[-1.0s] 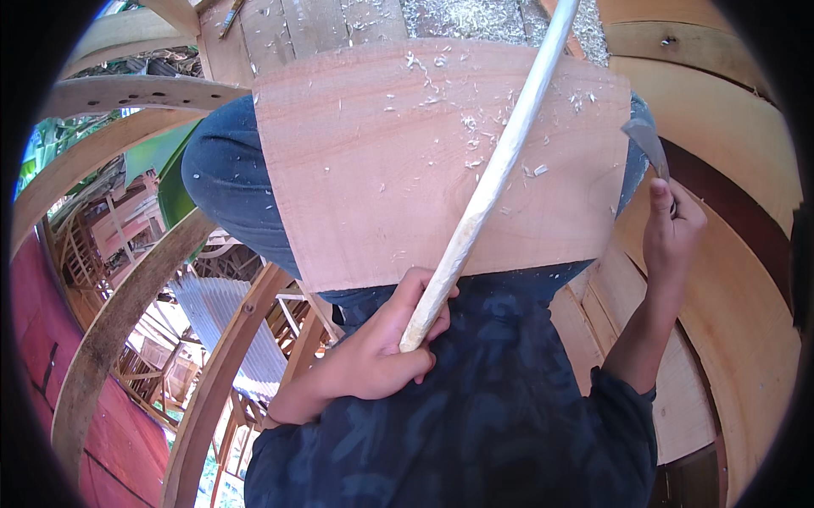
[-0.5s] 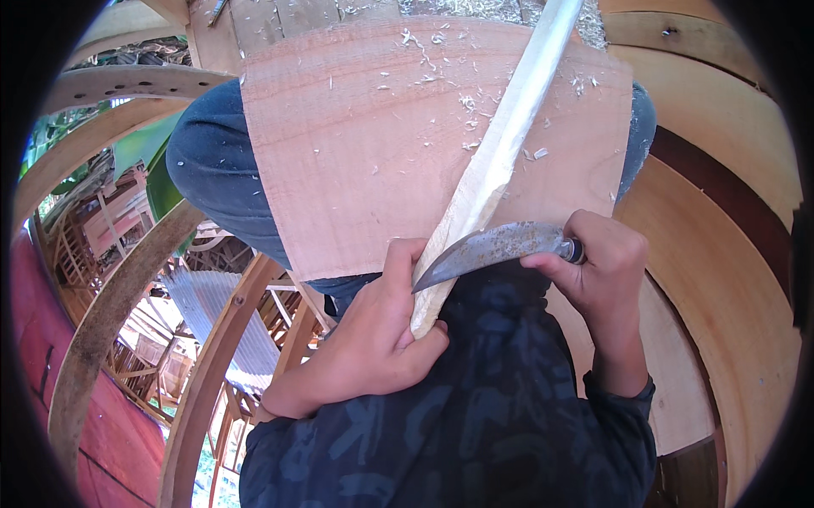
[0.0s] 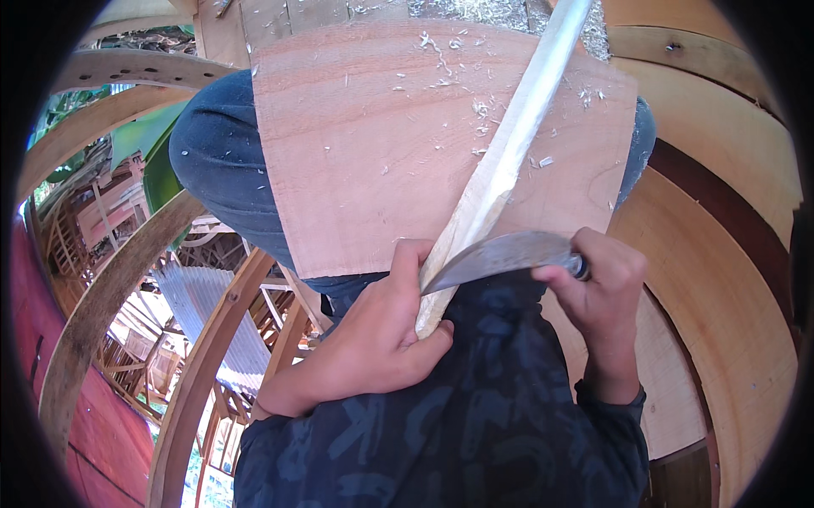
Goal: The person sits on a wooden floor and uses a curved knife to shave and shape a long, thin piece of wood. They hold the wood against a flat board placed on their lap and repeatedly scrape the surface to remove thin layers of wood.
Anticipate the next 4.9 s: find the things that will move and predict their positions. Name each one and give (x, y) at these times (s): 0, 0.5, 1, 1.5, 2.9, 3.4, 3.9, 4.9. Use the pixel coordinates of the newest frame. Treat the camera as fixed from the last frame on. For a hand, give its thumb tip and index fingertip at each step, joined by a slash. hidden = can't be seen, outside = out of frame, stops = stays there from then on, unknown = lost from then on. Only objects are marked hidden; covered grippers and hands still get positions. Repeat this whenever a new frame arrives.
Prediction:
curved knife: (519, 251) (609, 196) (512, 252) (594, 192) (540, 235) (664, 146) (613, 131) (550, 216)
left hand: (440, 325)/(434, 251) (452, 330)/(435, 252) (469, 320)/(439, 236) (457, 326)/(430, 247) (460, 328)/(447, 249) (453, 334)/(438, 254) (461, 329)/(442, 245) (464, 325)/(442, 243)
right hand: (530, 260)/(582, 253) (605, 216)/(626, 231) (512, 272)/(569, 266) (592, 219)/(621, 235) (548, 239)/(596, 244) (645, 164)/(648, 195) (591, 171)/(614, 198) (550, 228)/(593, 239)

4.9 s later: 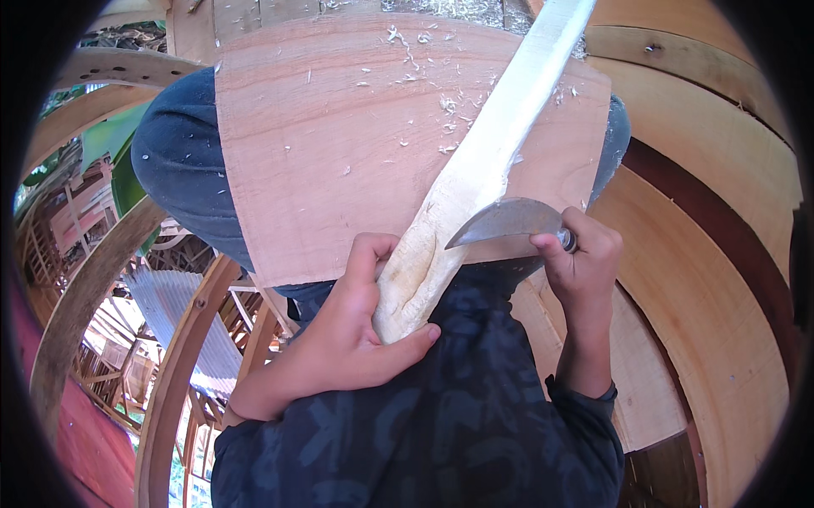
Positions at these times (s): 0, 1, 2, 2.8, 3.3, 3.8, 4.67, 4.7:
long pale piece of wood: (490, 147) (487, 154) (483, 152) (462, 155) (479, 159) (478, 163) (483, 153) (483, 153)
curved knife: (519, 218) (512, 219) (470, 264) (479, 236) (542, 244) (630, 144) (497, 224) (520, 190)
left hand: (431, 331)/(408, 248) (417, 354)/(415, 233) (423, 353)/(427, 237) (423, 358)/(429, 230) (432, 365)/(438, 248) (430, 375)/(442, 262) (435, 358)/(427, 247) (434, 358)/(426, 247)
right hand: (519, 231)/(564, 240) (499, 248)/(539, 251) (471, 277)/(537, 262) (471, 258)/(520, 254) (532, 256)/(566, 256) (601, 167)/(600, 198) (512, 232)/(553, 238) (530, 219)/(564, 231)

